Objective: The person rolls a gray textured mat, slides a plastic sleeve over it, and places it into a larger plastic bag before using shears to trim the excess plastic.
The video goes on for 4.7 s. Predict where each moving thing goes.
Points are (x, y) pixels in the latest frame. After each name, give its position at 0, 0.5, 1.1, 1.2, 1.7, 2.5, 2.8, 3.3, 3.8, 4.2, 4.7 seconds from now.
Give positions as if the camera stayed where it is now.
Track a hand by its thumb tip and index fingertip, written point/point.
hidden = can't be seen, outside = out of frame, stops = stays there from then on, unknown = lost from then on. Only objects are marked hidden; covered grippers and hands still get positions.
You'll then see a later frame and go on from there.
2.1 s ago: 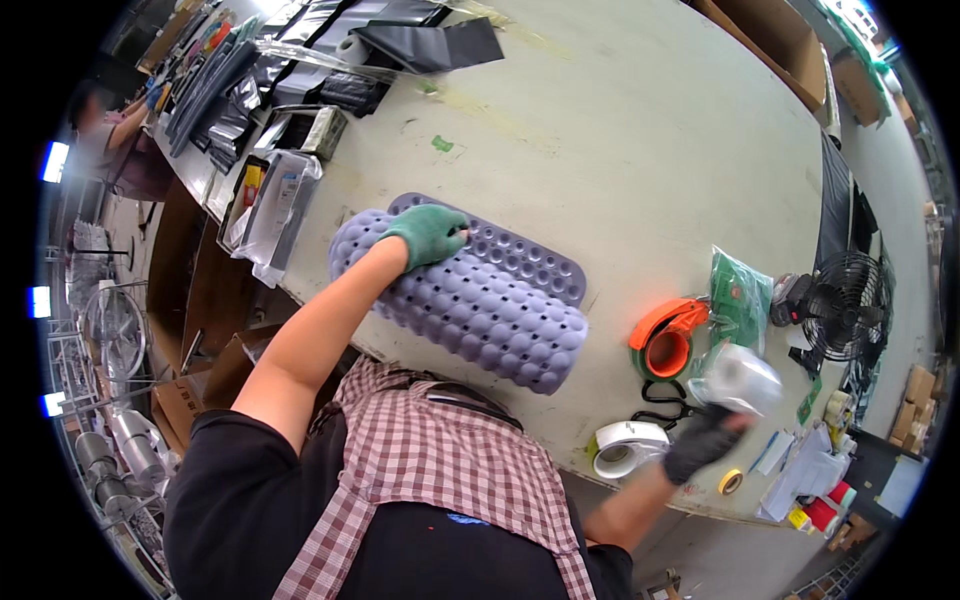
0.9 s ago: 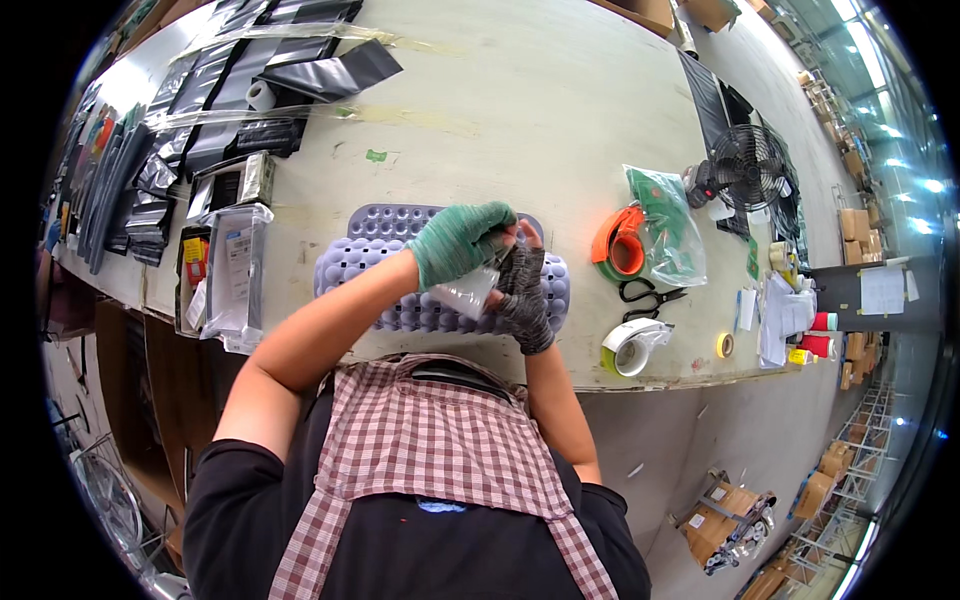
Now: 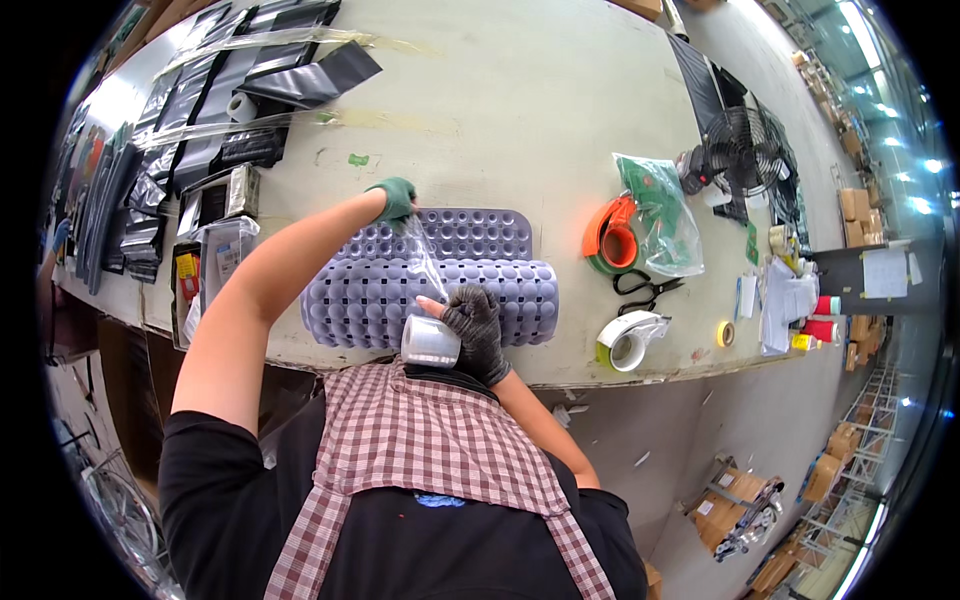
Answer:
gray textured mat: (429, 289) (429, 286) (422, 202) (422, 178) (438, 97) (407, 133) (412, 59) (418, 70) (420, 205) (422, 251) (412, 253)
roll of clear stretch film: (430, 340) (423, 340) (448, 274) (431, 247) (431, 152) (408, 75) (406, 102) (466, 269) (683, 335) (657, 361) (375, 545)
left hand: (405, 203)/(405, 201) (435, 250)/(426, 251) (394, 186)/(396, 168) (404, 147)/(405, 138) (444, 64)/(435, 82) (389, 176)/(382, 134) (411, 23)/(402, 25) (420, 54)/(411, 46) (316, 205)/(298, 177) (308, 259)/(286, 236) (340, 383)/(323, 363)
right hand: (425, 331)/(418, 302) (418, 328)/(409, 304) (432, 231)/(420, 223) (430, 210)/(419, 200) (439, 128)/(428, 122) (412, 63)/(413, 56) (405, 75)/(401, 69) (474, 242)/(474, 234) (684, 321)/(678, 331) (682, 467)/(617, 439) outside

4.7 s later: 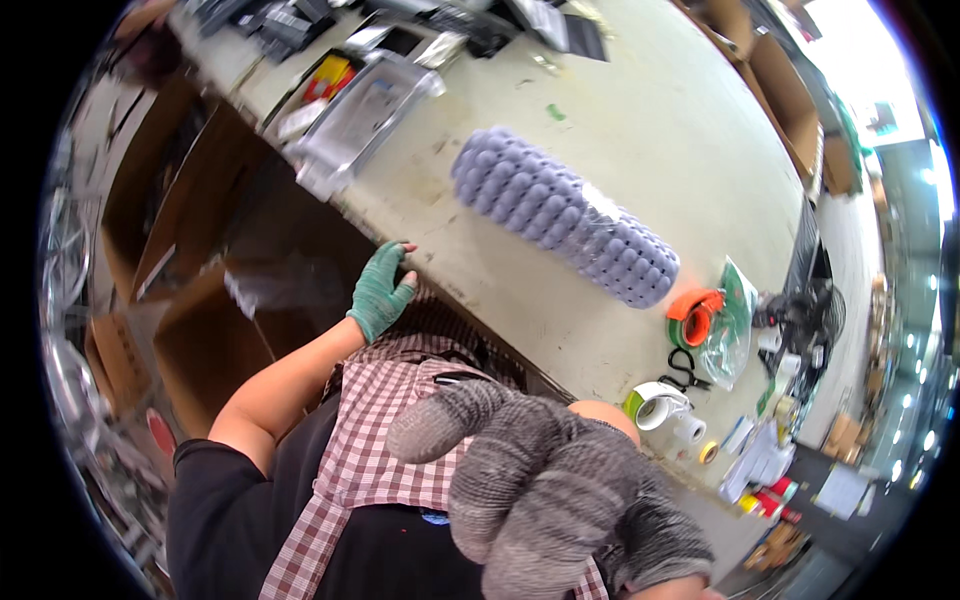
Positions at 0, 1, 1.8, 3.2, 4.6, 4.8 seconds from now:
gray textured mat: (578, 219) (578, 219) (578, 219) (561, 234) (572, 280) (568, 305)
clear plastic sleeve bag: (270, 288) (270, 288) (357, 382) (375, 311) (450, 333) (457, 365)
left hand: (414, 273)/(416, 243) (309, 353)/(277, 340) (370, 445)/(366, 428) (334, 319)/(346, 307) (466, 266)/(454, 277) (459, 323)/(460, 339)
right hand: outside (312, 437)/(320, 441) (346, 299)/(336, 297) (522, 251)/(510, 186) (495, 359)/(495, 336) (508, 387)/(508, 364)

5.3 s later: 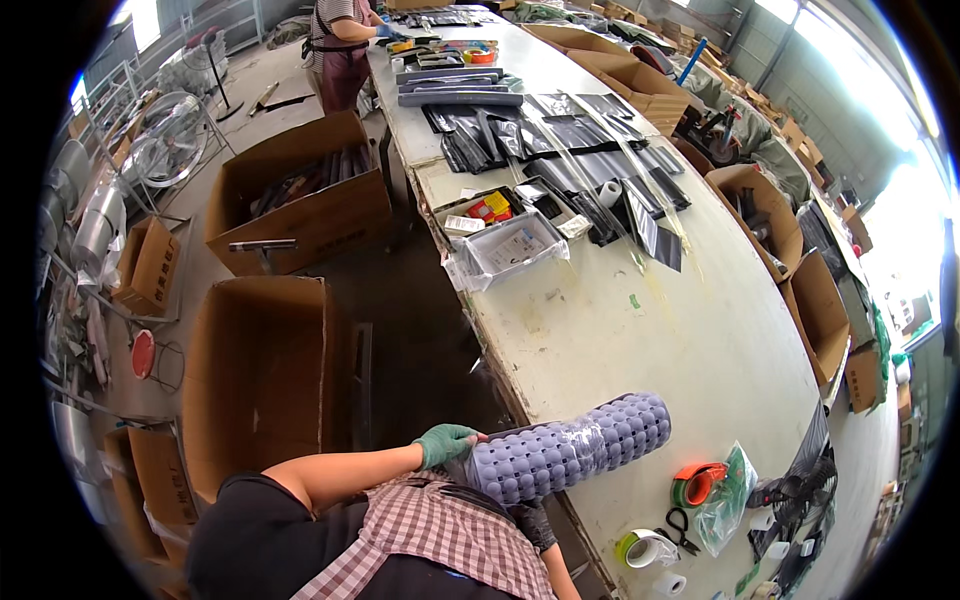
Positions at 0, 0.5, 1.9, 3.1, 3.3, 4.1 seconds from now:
gray textured mat: (570, 451) (571, 448) (571, 451) (562, 447) (549, 466) (488, 457)
left hand: (476, 438)/(483, 441) (465, 451)/(475, 448) (471, 454)/(488, 440) (481, 434)/(488, 428) (448, 453)/(450, 450) (479, 433)/(486, 434)
right hand: (507, 500)/(512, 484) (499, 497)/(505, 480) (506, 491)/(507, 475) (506, 488)/(507, 477) (513, 487)/(516, 472) (484, 488)/(485, 475)

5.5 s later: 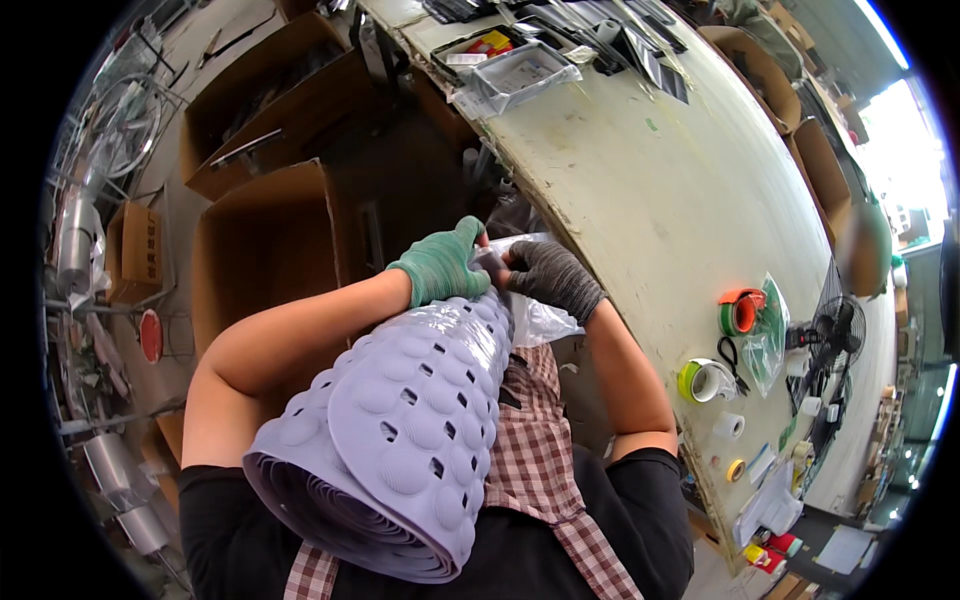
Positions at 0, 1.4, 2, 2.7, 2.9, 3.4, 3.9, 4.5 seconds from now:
gray textured mat: (402, 420) (434, 352) (454, 296) (465, 303) (456, 291) (417, 236) (393, 40) (700, 131)
clear plastic sleeve bag: (528, 307) (541, 301) (494, 283) (467, 297) (461, 317) (343, 348) (356, 188) (676, 158)
left hand: (480, 280)/(476, 241) (419, 292)/(426, 294) (434, 281)/(452, 282) (461, 310)/(457, 294) (461, 296)/(458, 287) (226, 308)/(253, 321) (397, 193)/(393, 202) (548, 309)/(570, 308)
right hand: (497, 280)/(503, 270) (510, 262)/(513, 273) (494, 269)/(488, 277) (474, 274)/(466, 286) (439, 281)/(437, 289) (446, 239)/(386, 298) (401, 126)/(362, 139) (624, 187)/(605, 191)

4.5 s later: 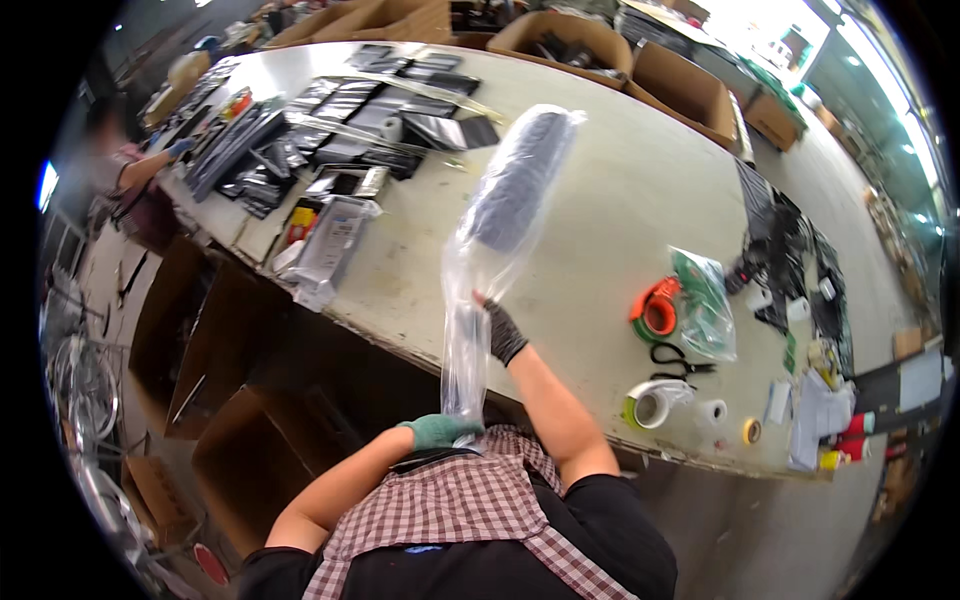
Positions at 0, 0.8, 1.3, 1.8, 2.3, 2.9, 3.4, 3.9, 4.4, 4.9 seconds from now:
gray textured mat: (521, 180) (523, 198) (514, 197) (524, 200) (517, 203) (517, 205) (519, 204) (519, 204) (522, 203) (522, 212)
clear plastic sleeve bag: (498, 240) (517, 225) (506, 220) (511, 224) (502, 232) (492, 241) (493, 238) (509, 232) (519, 205) (517, 216)
black shears: (677, 363) (677, 363) (663, 366) (610, 344) (567, 346) (508, 378) (472, 355) (610, 337) (616, 344) (616, 344)
left hand: (463, 442)/(481, 430) (496, 300)/(490, 298) (467, 317)/(474, 309) (472, 335)/(473, 337) (456, 349)/(456, 360) (429, 345)/(437, 360) (414, 410)/(410, 407) (474, 256)/(447, 263) (484, 331)/(478, 325) (513, 287)/(498, 292)
right hand: (476, 291)/(462, 304) (666, 357)/(668, 358) (665, 380)/(661, 361) (613, 362)/(607, 356) (576, 364)/(582, 324) (507, 377)/(502, 388) (472, 368)/(488, 372) (591, 344)/(623, 330) (476, 272)/(502, 273) (475, 316)/(477, 318)

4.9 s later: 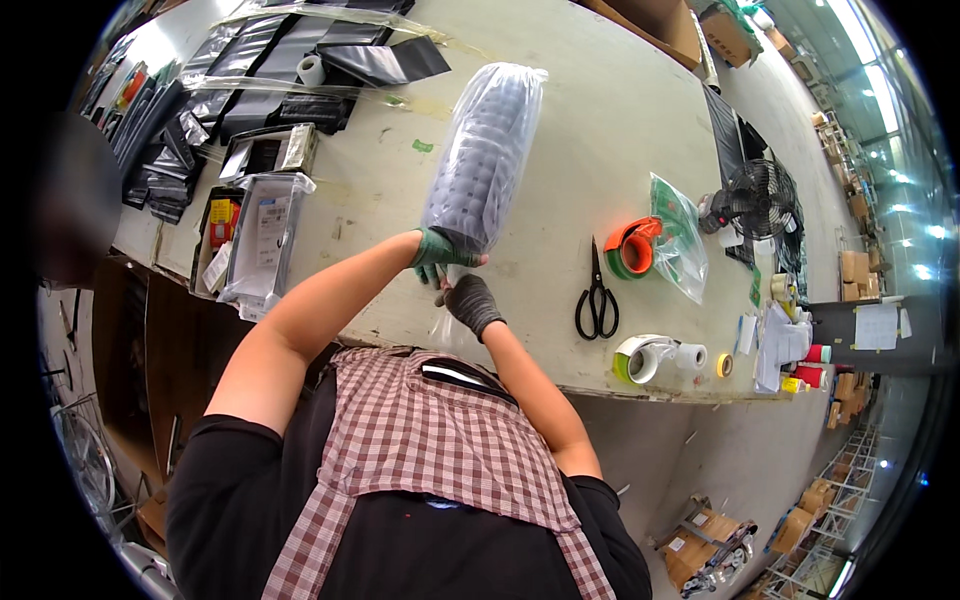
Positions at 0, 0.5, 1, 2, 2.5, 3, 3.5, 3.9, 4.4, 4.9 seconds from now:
gray textured mat: (483, 162) (459, 159) (445, 154) (474, 184) (467, 186) (488, 190) stops
clear plastic sleeve bag: (482, 172) (457, 167) (436, 162) (471, 186) (463, 187) (486, 190) stops
left hand: (487, 259)/(460, 253) (448, 247)/(460, 250) (401, 258)/(391, 256) (488, 277)/(475, 281) (470, 298)/(476, 296) (490, 297)/(496, 277) (487, 301)/(486, 286) (481, 303)/(476, 278) (479, 300)/(476, 282) (486, 302)/(466, 284)
right hand: (440, 287)/(442, 285) (479, 296)/(488, 299) (368, 237)/(368, 213) (472, 297)/(482, 280) (489, 292)/(490, 290) (505, 295)/(508, 297) (488, 295)/(494, 311) (483, 308)/(486, 304) (479, 304)/(484, 295) (477, 303)/(474, 293)

